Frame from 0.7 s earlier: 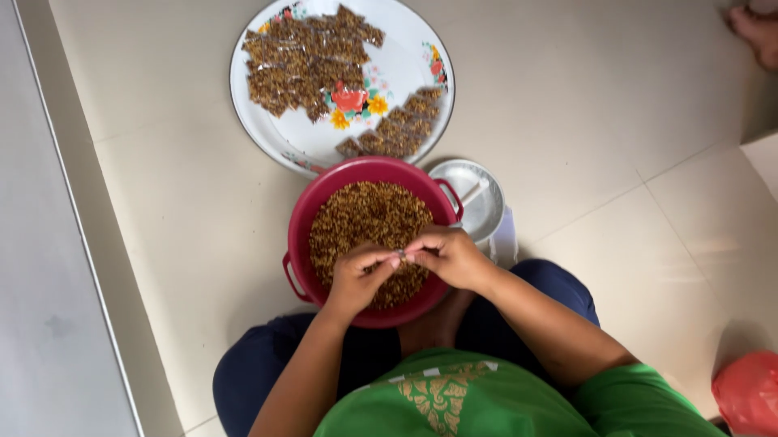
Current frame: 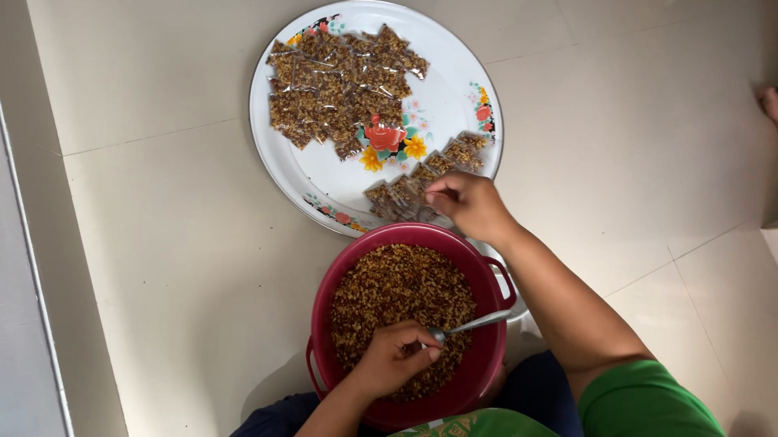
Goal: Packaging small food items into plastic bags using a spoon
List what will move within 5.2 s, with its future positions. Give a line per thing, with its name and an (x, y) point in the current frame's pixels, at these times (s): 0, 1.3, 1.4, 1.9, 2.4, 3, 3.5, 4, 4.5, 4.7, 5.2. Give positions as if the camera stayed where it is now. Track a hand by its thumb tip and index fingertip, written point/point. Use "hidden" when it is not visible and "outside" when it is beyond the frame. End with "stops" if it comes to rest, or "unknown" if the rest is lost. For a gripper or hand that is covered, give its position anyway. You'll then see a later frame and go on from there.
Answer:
small filled plastic snack bag: (415, 204) (358, 141) stops
small empty clear plastic bag: hidden hidden hidden (528, 239) (522, 234) (447, 215) (426, 235) (414, 243) (411, 226) (419, 232) (416, 244)
left hand: (438, 351)/(440, 347) (433, 326)/(437, 315) (425, 312)/(430, 300) (410, 271)/(413, 262) (386, 252)/(393, 245) (421, 266)/(421, 247) (408, 256)/(411, 257) (391, 246)/(397, 250) (391, 249)/(382, 219) (408, 252)/(425, 234) (409, 252)/(409, 248)
right hand: (428, 198)/(426, 196) (493, 213)/(495, 212) (543, 208)/(545, 211) (518, 263)/(526, 257) (531, 244)/(536, 243) (449, 245)/(448, 250) (413, 266)/(420, 254) (434, 231)/(429, 228) (421, 227)/(427, 225) (420, 233)/(425, 234) (415, 249)/(422, 246)

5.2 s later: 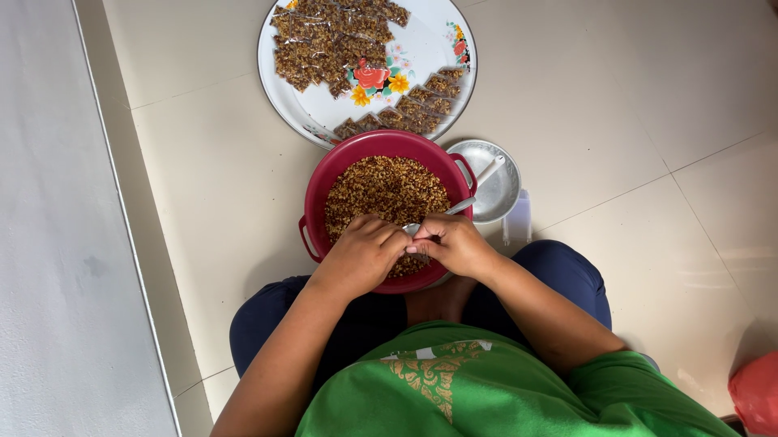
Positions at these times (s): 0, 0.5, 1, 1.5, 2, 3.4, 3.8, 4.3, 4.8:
small empty clear plastic bag: (410, 240) (406, 243) (408, 244) (406, 238) (404, 234) (399, 234) (392, 248) stops
left hand: (403, 249)/(403, 245) (401, 250)/(398, 239) (394, 238)/(395, 234) (391, 233)/(388, 233) (390, 228)/(391, 228) (393, 245)/(405, 207) (411, 263)/(419, 230) (408, 245)/(411, 223) (415, 248)/(407, 234)
right hand: (409, 246)/(417, 244) (410, 244)/(414, 247) (435, 225)/(423, 231) (412, 236)/(407, 229) (412, 237)/(408, 228) (405, 233)/(393, 226) (400, 252)/(391, 245) (399, 257)/(387, 234) (401, 253)/(391, 236)

